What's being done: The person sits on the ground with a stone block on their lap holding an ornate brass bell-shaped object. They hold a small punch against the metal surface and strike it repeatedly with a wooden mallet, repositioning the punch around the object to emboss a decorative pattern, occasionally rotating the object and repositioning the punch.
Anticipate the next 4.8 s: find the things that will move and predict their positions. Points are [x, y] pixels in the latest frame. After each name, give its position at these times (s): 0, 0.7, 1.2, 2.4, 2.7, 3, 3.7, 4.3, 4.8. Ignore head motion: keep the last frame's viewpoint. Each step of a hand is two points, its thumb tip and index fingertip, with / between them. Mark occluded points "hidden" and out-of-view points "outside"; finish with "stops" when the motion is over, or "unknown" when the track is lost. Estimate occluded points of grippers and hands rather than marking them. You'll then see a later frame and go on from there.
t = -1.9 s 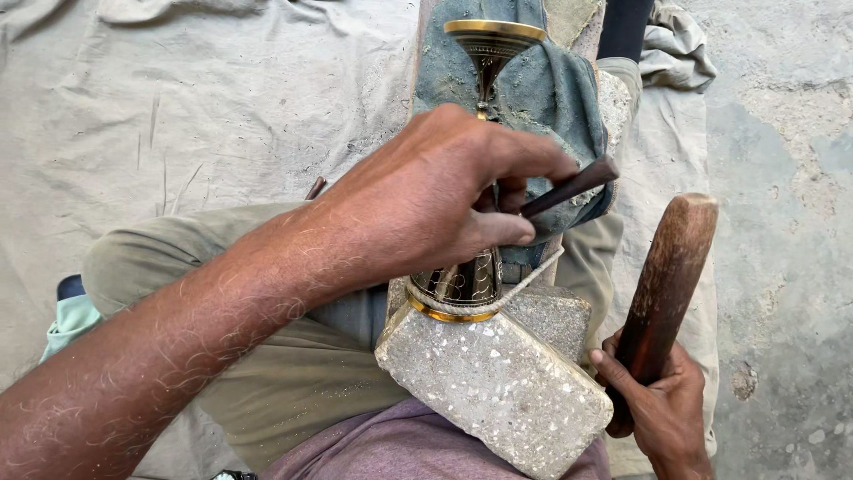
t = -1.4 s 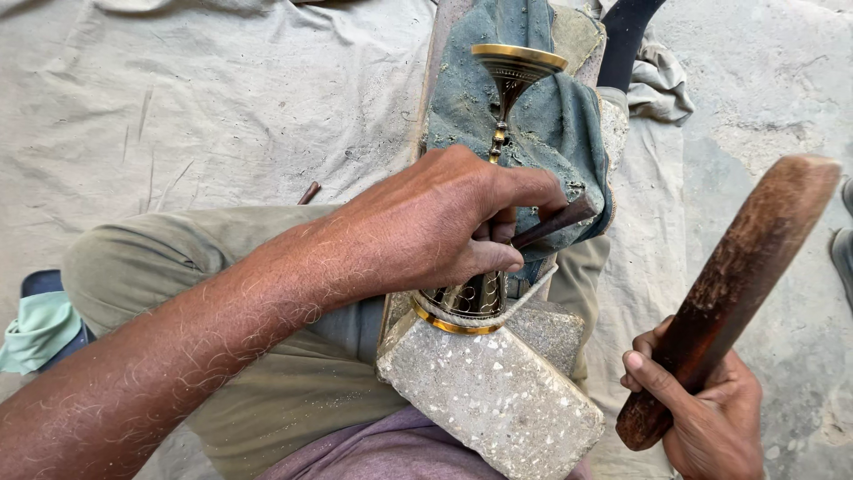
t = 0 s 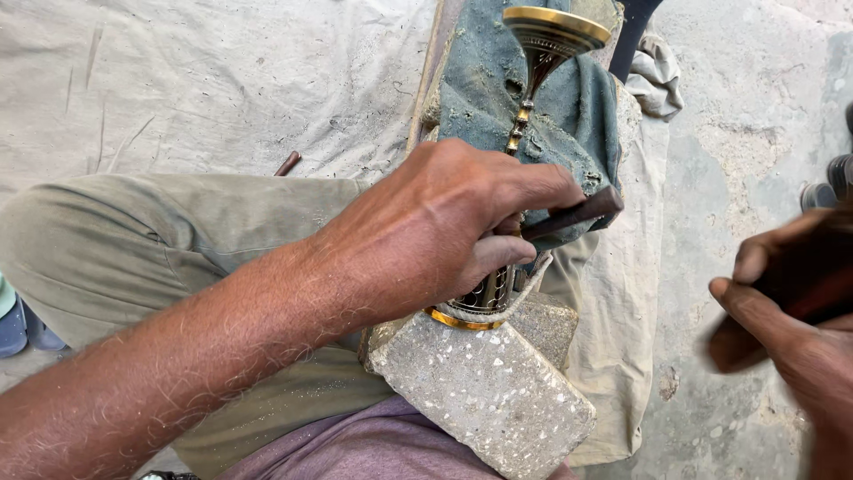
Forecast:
wooden mallet stick: [797, 287] outside [742, 64] [711, 285] [786, 324] [783, 263] [815, 109] [655, 100] [737, 106]
small dark metal punch: [573, 216] [466, 176] [477, 188] [584, 265] [569, 215] [526, 181] [525, 188] [457, 179] [504, 180]
left hand: [537, 261]/[577, 197] [496, 226]/[468, 195] [505, 232]/[476, 194] [533, 302]/[572, 253] [542, 270]/[578, 215] [504, 246]/[525, 165] [501, 244]/[528, 177] [476, 228]/[453, 175] [508, 235]/[510, 160]
right hand: [704, 288]/[736, 247] [748, 205]/[767, 137] [722, 147]/[692, 95] [676, 329]/[706, 304] [659, 338]/[688, 319] [668, 333]/[701, 296] [779, 254]/[799, 199] [773, 149]/[780, 114] [787, 210]/[790, 153]

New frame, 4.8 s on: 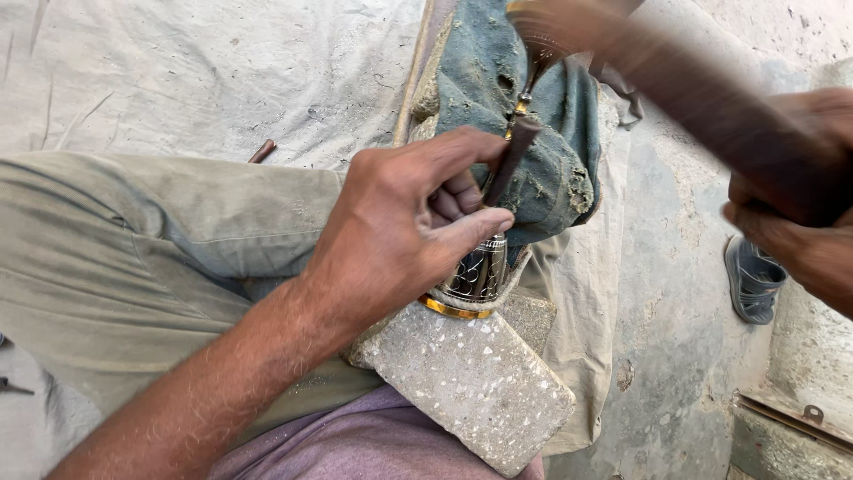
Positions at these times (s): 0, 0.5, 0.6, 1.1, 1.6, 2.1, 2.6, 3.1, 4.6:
wooden mallet stick: [706, 113] [776, 313] [758, 320] [761, 272] [768, 311] [648, 345] [631, 327] [713, 231] [475, 212]
small dark metal punch: [508, 165] [560, 216] [555, 230] [573, 252] [565, 270] [552, 310] [446, 216] [498, 248] [425, 267]
left hand: [510, 220]/[515, 146] [527, 271]/[559, 202] [520, 279]/[557, 209] [525, 286]/[573, 230] [512, 296]/[573, 251] [519, 320]/[588, 295] [468, 278]/[450, 232] [505, 294]/[495, 236] [483, 282]/[448, 267]
right hand: [747, 209]/[751, 157] [691, 313]/[728, 283] [709, 317]/[745, 272] [654, 355]/[685, 328] [640, 360]/[666, 343] [609, 384]/[634, 373] [610, 355]/[605, 315] [707, 332]/[730, 310] [736, 284]/[725, 175]

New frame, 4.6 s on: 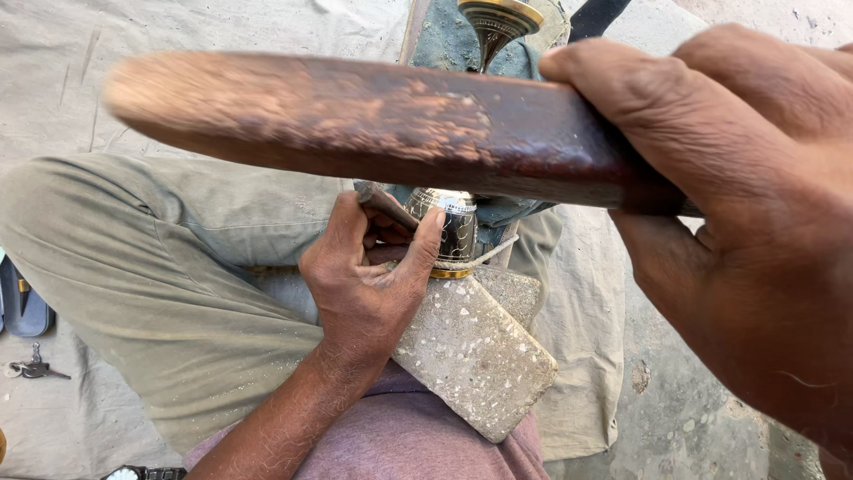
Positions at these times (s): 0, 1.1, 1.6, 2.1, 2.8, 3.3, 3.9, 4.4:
wooden mallet stick: [400, 127] [685, 145] [623, 258] [660, 315] [586, 297] [640, 327] [679, 297] [625, 231]
small dark metal punch: [386, 207] [486, 191] [539, 221] [540, 264] [547, 242] [546, 267] [531, 193] [522, 192]
left hand: [438, 219]/[407, 207] [488, 230]/[482, 183] [502, 257]/[520, 221] [492, 274]/[537, 257] [503, 260]/[562, 238] [530, 244]/[533, 261] [495, 232]/[538, 176] [495, 225]/[522, 176]
right hand: [619, 178]/[569, 70] [670, 247]/[678, 224] [625, 317]/[652, 293] [571, 320]/[590, 311] [541, 319]/[557, 312] [554, 313]/[573, 309] [626, 288]/[654, 282] [623, 297]/[631, 277]

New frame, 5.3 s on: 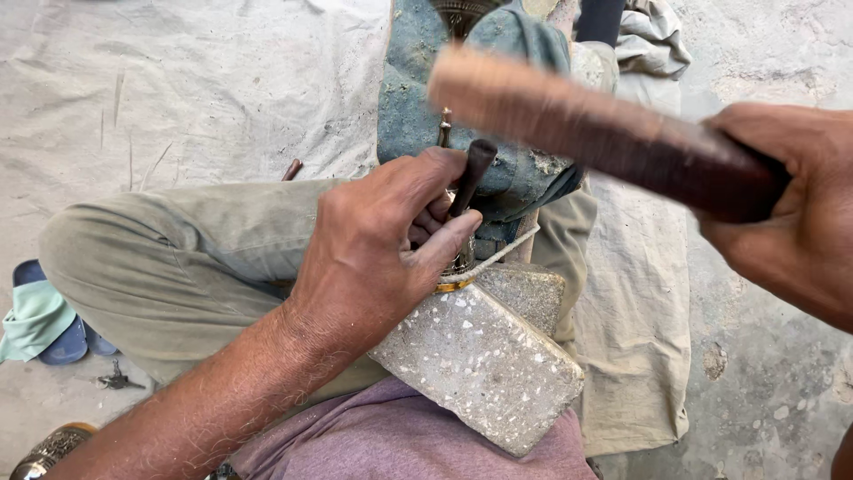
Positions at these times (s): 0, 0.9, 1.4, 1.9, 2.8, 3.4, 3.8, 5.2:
wooden mallet stick: [606, 133] [635, 280] [648, 331] [741, 398] [758, 248] [779, 123] [774, 97] [652, 305]
small dark metal punch: [471, 177] [539, 250] [535, 288] [521, 290] [455, 180] [441, 184] [430, 195] [509, 180]
left hand: [476, 223]/[471, 162] [490, 275]/[547, 239] [488, 276]/[540, 283] [477, 284]/[540, 282] [458, 237]/[464, 169] [459, 231]/[444, 186] [457, 229]/[429, 188] [489, 232]/[509, 178]
right hand: [685, 198]/[688, 160] [613, 309]/[633, 300] [594, 307]/[621, 304] [610, 330]/[635, 335] [646, 300]/[682, 261] [693, 214]/[720, 193] [689, 182]/[698, 161] [624, 318]/[635, 288]

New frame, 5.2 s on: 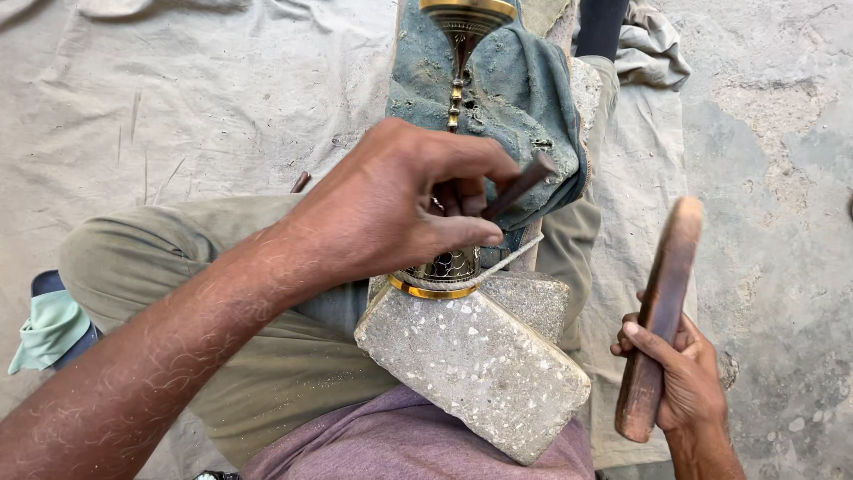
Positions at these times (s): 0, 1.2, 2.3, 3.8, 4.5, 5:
wooden mallet stick: [661, 313] [757, 201] [477, 146] [591, 86] [693, 267] [728, 305]
small dark metal punch: [517, 188] [453, 163] [386, 213] [473, 171] [539, 204] [537, 235]
left hand: [498, 239]/[517, 186] [460, 219]/[453, 153] [426, 223]/[392, 225] [477, 222]/[463, 165] [494, 242]/[547, 185] [493, 255]/[557, 217]
right hand: [633, 326]/[643, 296] [659, 263]/[710, 181] [588, 124]/[532, 34] [651, 164]/[659, 82] [612, 349]/[632, 313] [613, 362]/[634, 344]

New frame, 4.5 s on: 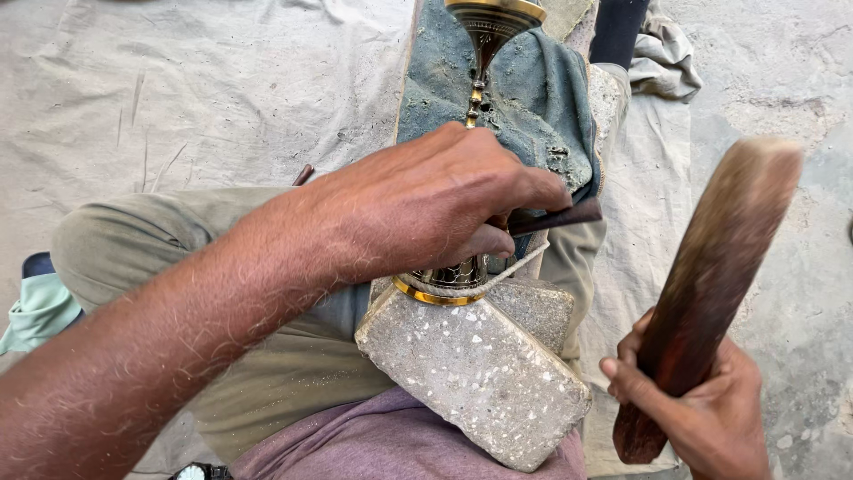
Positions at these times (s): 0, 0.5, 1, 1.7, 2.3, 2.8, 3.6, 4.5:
wooden mallet stick: [704, 287] [737, 328] [692, 283] [680, 256] [786, 245] [803, 99] [836, 74] [644, 148]
small dark metal punch: [556, 217] [553, 249] [543, 181] [557, 209] [540, 185] [483, 158] [428, 167] [506, 163]
left hand: [506, 254]/[565, 198] [504, 267]/[574, 232] [506, 227]/[541, 171] [509, 237]/[566, 181] [507, 231]/[545, 169] [484, 215]/[480, 151] [469, 201]/[429, 184] [496, 219]/[495, 168]
right hand: [615, 366]/[637, 330] [615, 379]/[638, 362] [616, 371]/[643, 339] [630, 338]/[667, 294] [676, 277]/[707, 270] [703, 191]/[729, 125] [722, 159]/[753, 146] [686, 223]/[699, 157]

